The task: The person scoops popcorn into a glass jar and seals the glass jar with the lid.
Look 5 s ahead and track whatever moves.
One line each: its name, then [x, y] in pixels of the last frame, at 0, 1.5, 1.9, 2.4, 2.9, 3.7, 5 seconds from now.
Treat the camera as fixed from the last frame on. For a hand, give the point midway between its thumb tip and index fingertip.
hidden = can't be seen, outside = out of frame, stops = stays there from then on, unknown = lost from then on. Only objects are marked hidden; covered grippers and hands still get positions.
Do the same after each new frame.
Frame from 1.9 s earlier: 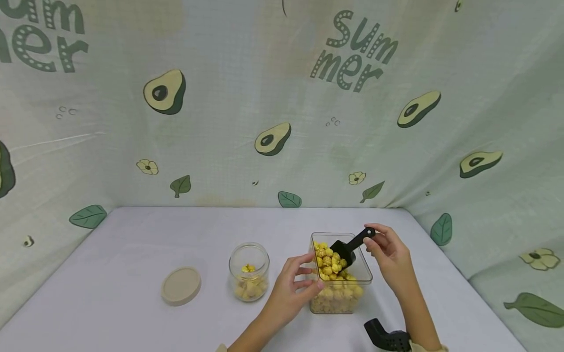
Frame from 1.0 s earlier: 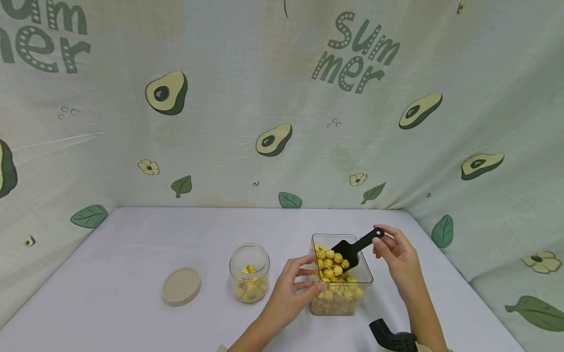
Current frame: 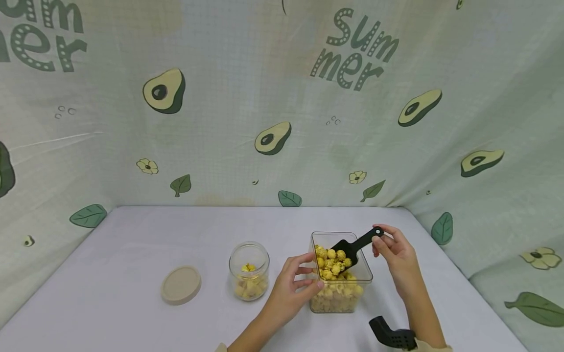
black plastic scoop: [353, 247] [345, 255] [346, 257] [347, 251] [347, 249] [344, 250] [352, 243]
right hand: [377, 234] [366, 247] [367, 249] [369, 244] [372, 244] [369, 244] [380, 240]

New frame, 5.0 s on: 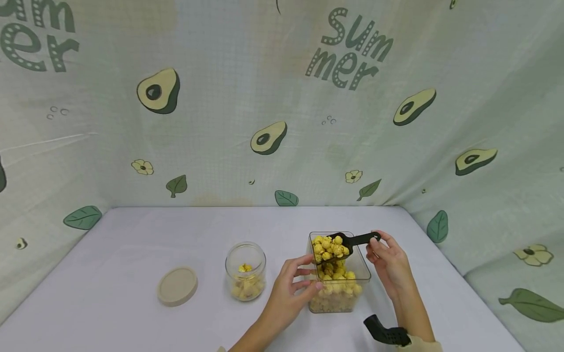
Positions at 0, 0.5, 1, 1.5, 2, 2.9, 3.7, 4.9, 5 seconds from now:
black plastic scoop: [348, 242] [352, 242] [348, 242] [354, 241] [354, 242] [359, 241] [357, 239] [357, 229] [356, 229]
right hand: [376, 239] [381, 239] [377, 238] [383, 239] [382, 239] [387, 240] [387, 238] [390, 230] [390, 230]

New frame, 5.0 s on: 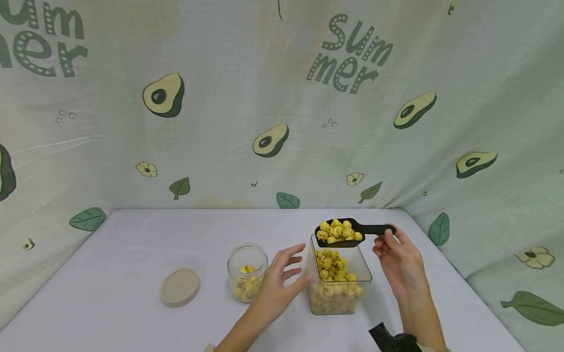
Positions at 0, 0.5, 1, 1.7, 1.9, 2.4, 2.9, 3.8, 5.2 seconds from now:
black plastic scoop: [357, 230] [351, 229] [338, 230] [323, 232] [319, 231] [310, 230] [299, 230] [287, 236] [297, 232]
left hand: [312, 262] [291, 247] [266, 243] [236, 250] [233, 258] [235, 269] stops
right hand: [390, 231] [384, 230] [373, 231] [355, 233] [352, 232] [342, 230] [330, 228] [316, 229] [331, 226]

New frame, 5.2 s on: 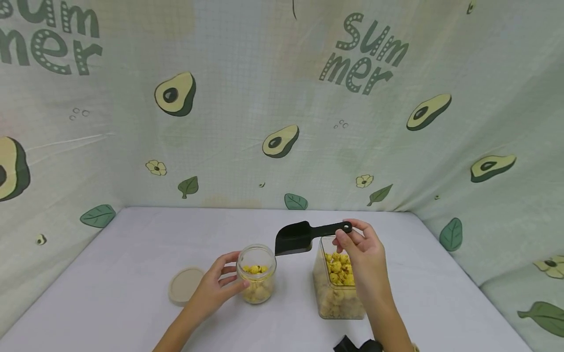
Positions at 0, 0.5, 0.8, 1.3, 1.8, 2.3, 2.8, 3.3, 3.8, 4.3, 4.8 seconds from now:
black plastic scoop: [308, 234] [354, 224] [371, 223] [380, 226] [380, 230] [380, 235] [374, 245] [370, 254] [364, 265] [358, 264] [356, 265]
left hand: [245, 271] [245, 271] [243, 263] [278, 273] [311, 278] [326, 274] [331, 273] stops
right hand: [344, 228] [395, 221] [414, 220] [419, 219] [416, 219] [412, 222] [393, 227] [373, 235] [363, 243] [369, 243] [374, 248]

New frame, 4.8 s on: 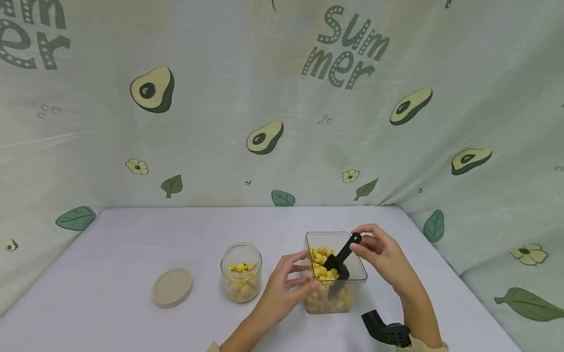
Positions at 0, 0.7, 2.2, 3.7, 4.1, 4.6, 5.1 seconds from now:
black plastic scoop: [340, 260] [341, 261] [341, 263] [344, 253] [344, 252] stops
right hand: [357, 243] [360, 247] [368, 259] [376, 253] [375, 252] [379, 251] [379, 251]

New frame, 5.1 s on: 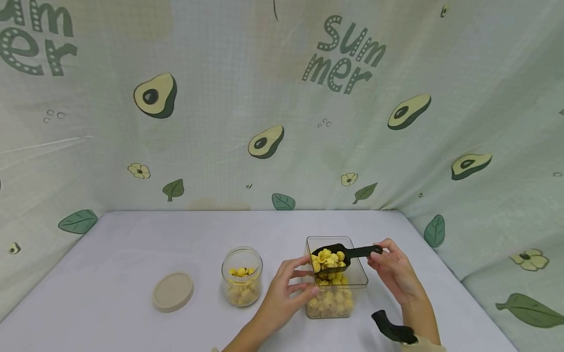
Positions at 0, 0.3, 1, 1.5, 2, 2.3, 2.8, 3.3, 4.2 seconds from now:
black plastic scoop: [347, 254] [349, 253] [358, 247] [357, 241] [354, 237] [350, 236] [342, 233] [335, 232] [330, 231]
left hand: [317, 274] [317, 274] [315, 275] [314, 272] [304, 264] [292, 257] [266, 245] [241, 246] [230, 267]
right hand: [379, 255] [380, 254] [391, 249] [391, 244] [388, 242] [385, 240] [377, 239] [370, 237] [365, 236]

